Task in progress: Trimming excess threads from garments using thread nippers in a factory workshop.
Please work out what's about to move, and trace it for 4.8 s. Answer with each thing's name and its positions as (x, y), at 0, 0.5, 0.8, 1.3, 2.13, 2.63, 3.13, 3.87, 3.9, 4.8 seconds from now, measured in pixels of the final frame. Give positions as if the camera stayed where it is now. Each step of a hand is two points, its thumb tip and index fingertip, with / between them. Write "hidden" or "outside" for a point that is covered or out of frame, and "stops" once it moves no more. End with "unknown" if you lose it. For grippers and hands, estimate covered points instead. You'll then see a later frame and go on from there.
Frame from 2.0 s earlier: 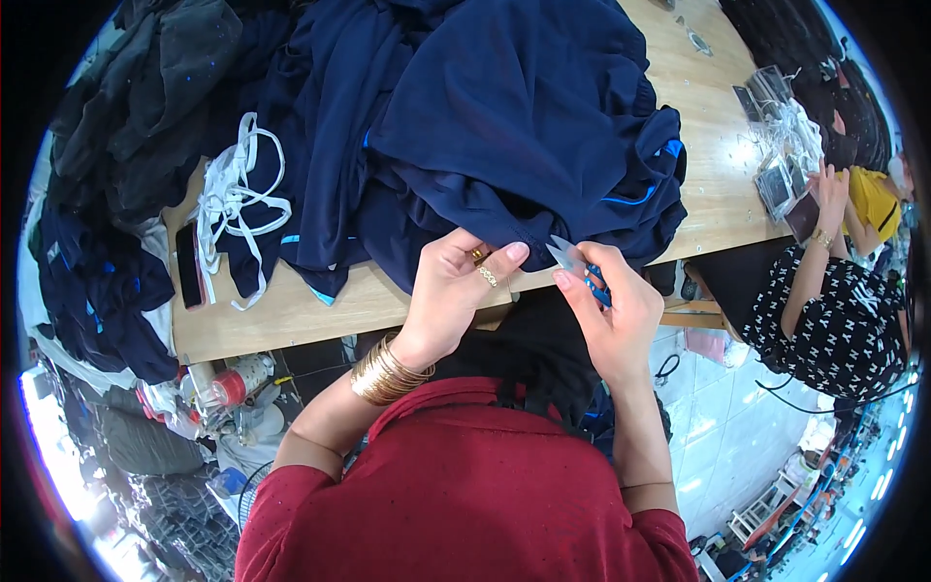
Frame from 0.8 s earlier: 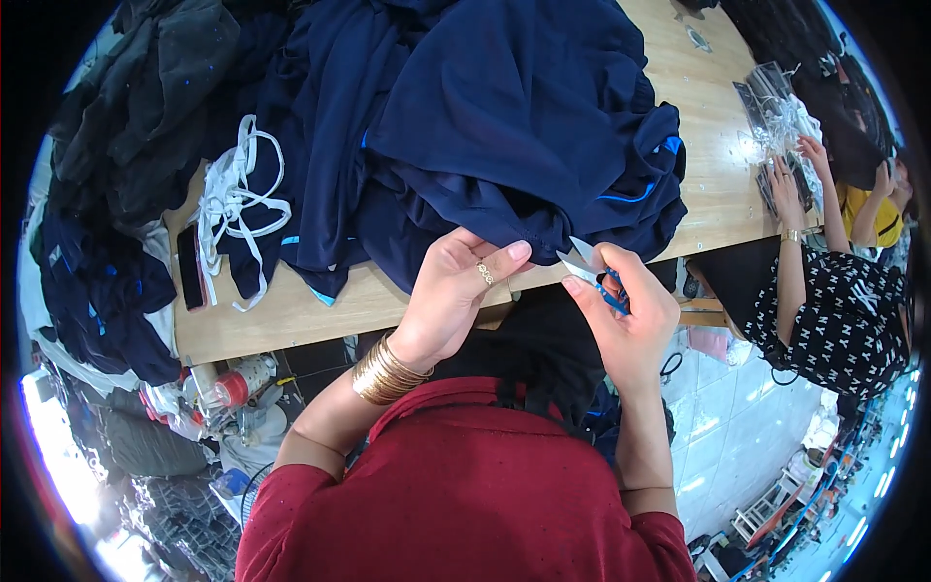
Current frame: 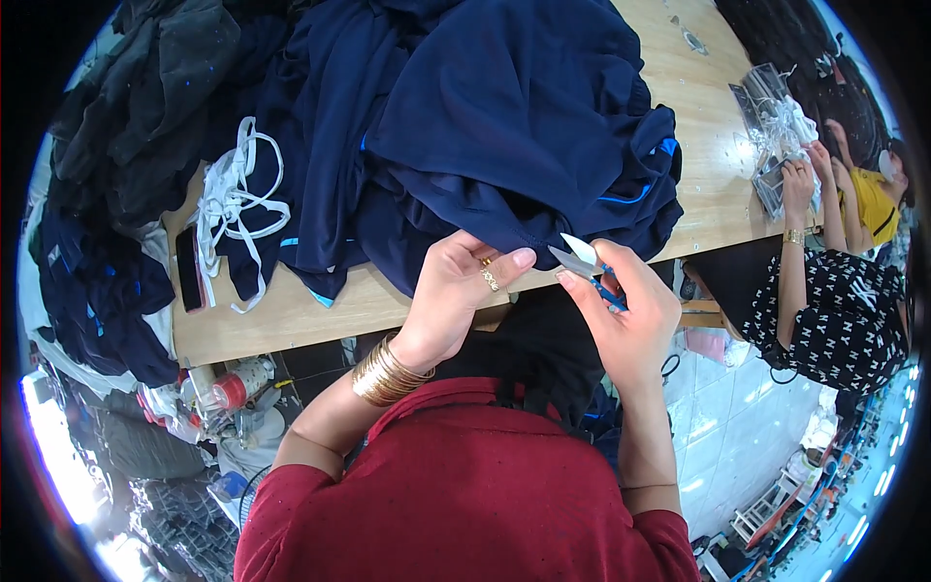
blue-handled thread nippers: (594, 272) (604, 272) (610, 276) (610, 272) (608, 272) (570, 260) (536, 215) (527, 203) (525, 205) (642, 291)
navy track pants with blue trim: (506, 131) (508, 130) (508, 130) (510, 126) (527, 116) (589, 105) (610, 107) (599, 99) (599, 99) (527, 118)
left hand: (526, 254)/(527, 241) (533, 255)/(543, 254) (534, 251)/(538, 243) (550, 254)/(553, 243) (552, 254)/(556, 244) (508, 228)/(515, 218) (483, 201)/(511, 199) (476, 182)/(499, 185) (476, 185)/(500, 187) (548, 255)/(560, 246)
right hand: (568, 273)/(596, 251) (579, 277)/(606, 254) (586, 279)/(609, 258) (587, 269)/(608, 261) (581, 272)/(604, 256) (561, 267)/(582, 233) (537, 226)/(562, 220) (535, 213)/(555, 210) (534, 214)/(554, 212) (610, 292)/(642, 266)

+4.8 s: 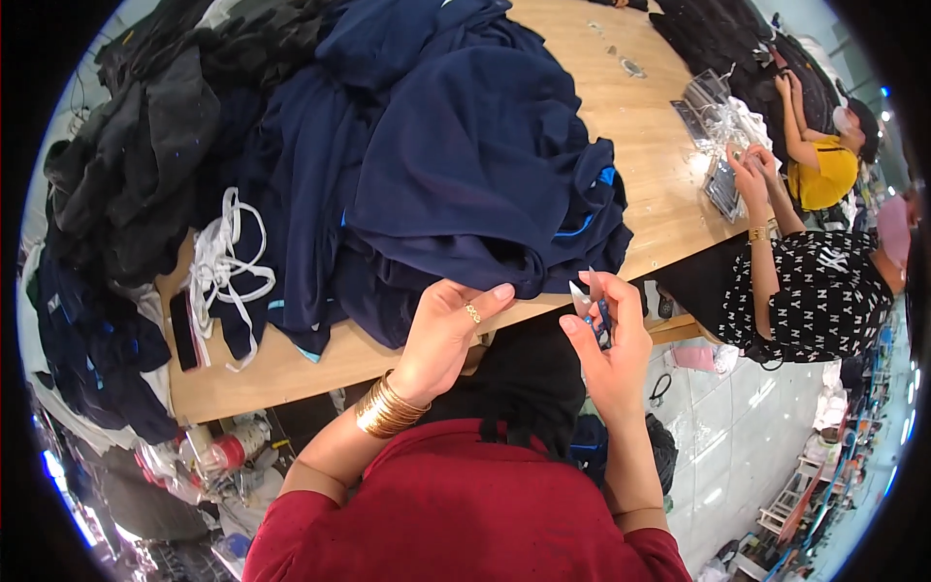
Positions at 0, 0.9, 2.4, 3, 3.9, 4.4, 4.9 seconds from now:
blue-handled thread nippers: (594, 308) (562, 307) (582, 303) (572, 303) stops
right hand: (563, 315)/(590, 286) (540, 310)/(557, 293) (553, 310)/(576, 288) (551, 309)/(571, 288) (550, 313)/(565, 293) (551, 314)/(571, 291) (553, 313)/(573, 290)

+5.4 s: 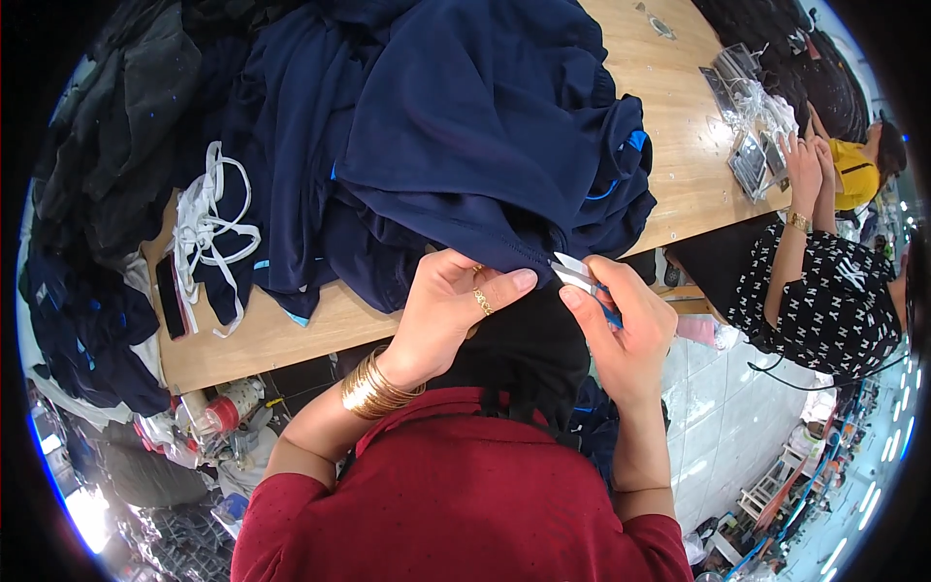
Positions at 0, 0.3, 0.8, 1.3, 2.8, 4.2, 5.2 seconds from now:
blue-handled thread nippers: (589, 287) (590, 286) (601, 285) (583, 290) (644, 281) (473, 188) (577, 222)
navy track pants with blue trim: (477, 134) (479, 134) (479, 134) (478, 135) (477, 137) (453, 95) (464, 120)
left hand: (524, 282)/(528, 262) (524, 283)/(530, 261) (524, 279)/(529, 261) (526, 279)/(533, 262) (524, 285)/(531, 264) (392, 189)/(382, 141) (389, 185)/(393, 180)
right hand: (567, 290)/(590, 268) (565, 289)/(588, 267) (575, 288)/(594, 270) (564, 293)/(587, 268) (595, 264)/(597, 255) (468, 198)/(463, 170) (543, 158)/(545, 153)

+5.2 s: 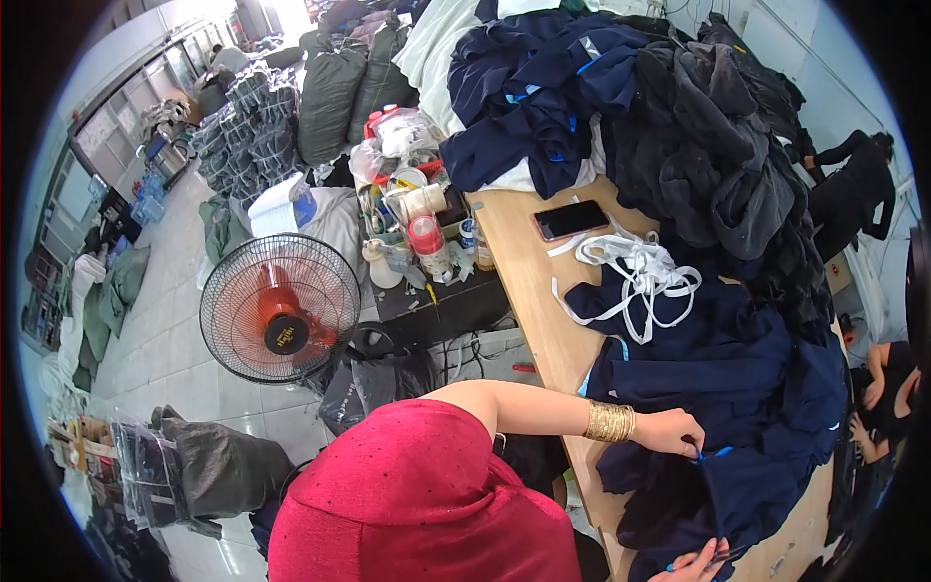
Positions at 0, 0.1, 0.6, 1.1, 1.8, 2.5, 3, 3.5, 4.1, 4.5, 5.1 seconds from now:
blue-handled thread nippers: (684, 565) (704, 572) (709, 577) outside outside outside outside outside outside outside outside
navy track pants with blue trim: (735, 492) (731, 497) (719, 513) (711, 520) (714, 520) (709, 535) (708, 538) (718, 541) (726, 545) stops
left hand: (694, 455)/(693, 453) (696, 461)/(689, 459) (697, 472)/(685, 474) (687, 488)/(681, 490) (682, 486)/(677, 488) (685, 507)/(678, 506) (681, 512)/(676, 511) (659, 543)/(666, 533) (671, 567)/(669, 567) (671, 572)/(678, 568) (670, 577)/(679, 571)
right hand: (720, 537)/(718, 535) (713, 550)/(716, 548) (704, 555)/(704, 555) (712, 578)/(709, 576) outside outside outside outside outside outside outside

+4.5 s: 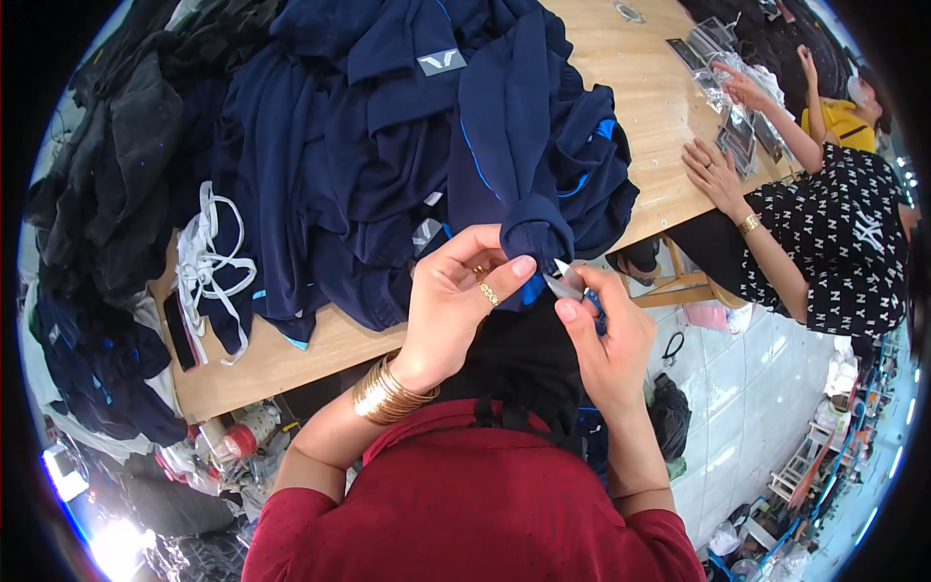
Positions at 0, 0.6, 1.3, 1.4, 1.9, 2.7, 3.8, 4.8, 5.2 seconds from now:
blue-handled thread nippers: (577, 291) (582, 285) (583, 283) (583, 283) (604, 268) (631, 279) (547, 271) (508, 233) (572, 271)
navy track pants with blue trim: (516, 138) (523, 136) (517, 132) (517, 132) (515, 131) (509, 139) (527, 126) (528, 112) (504, 147)
left hand: (526, 263)/(525, 244) (539, 262)/(536, 239) (533, 257)/(532, 238) (533, 257)/(532, 238) (528, 258)/(529, 240) (522, 262)/(516, 239) (505, 249)/(507, 229) (434, 228)/(433, 211) (418, 235)/(421, 223)
right hand: (551, 302)/(576, 274) (556, 289)/(582, 274) (557, 285)/(581, 275) (557, 285)/(581, 275) (588, 268)/(593, 257) (590, 267)/(581, 268) (529, 273)/(554, 271) (483, 240)/(499, 216) (558, 262)/(559, 248)

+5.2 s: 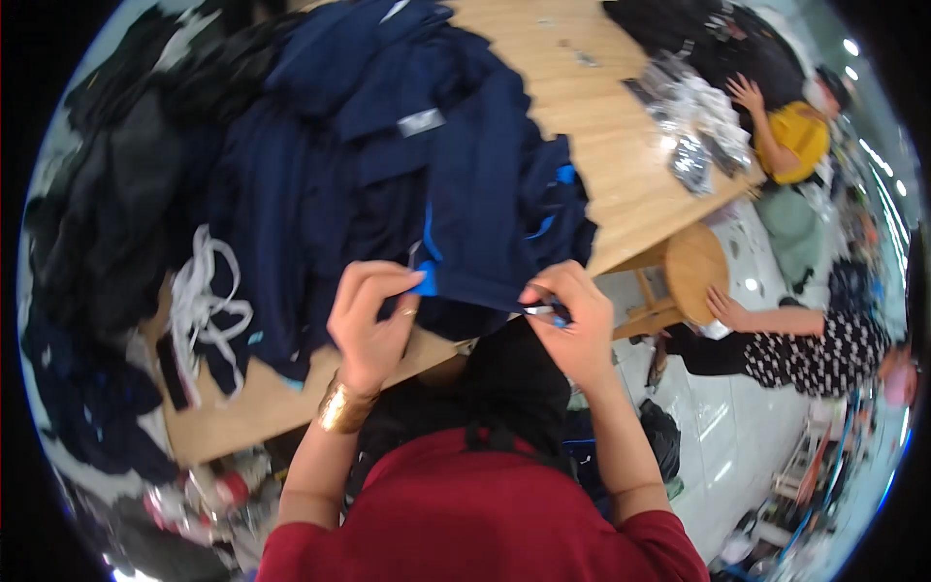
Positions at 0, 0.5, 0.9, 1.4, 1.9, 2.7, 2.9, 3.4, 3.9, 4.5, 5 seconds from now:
blue-handled thread nippers: (547, 310) (534, 346) (464, 354) (505, 290) (545, 285) (531, 194) (670, 119) (588, 208) (583, 208) (313, 178) (288, 269)
navy track pants with blue trim: (480, 204) (454, 237) (396, 243) (389, 229) (355, 271) (377, 271) (348, 257) (344, 266) (325, 275) (302, 285) (316, 298)
left hand: (407, 287)/(410, 276) (356, 324)/(351, 322) (198, 283)/(193, 280) (175, 287)/(173, 278) (162, 321)/(155, 313) (312, 209)/(310, 203) (137, 193)/(144, 193) (184, 288)/(185, 288) (198, 308)/(185, 295) (212, 279)/(203, 264) (281, 311)/(271, 308)
right hand: (534, 303)/(534, 290) (523, 346)/(522, 331) (466, 360)/(466, 343) (507, 291)/(507, 259) (531, 286)/(535, 275) (520, 204)/(509, 188) (625, 112)/(627, 100) (580, 217)/(576, 205) (566, 218)/(562, 204) (303, 197)/(302, 172) (295, 268)/(266, 254)

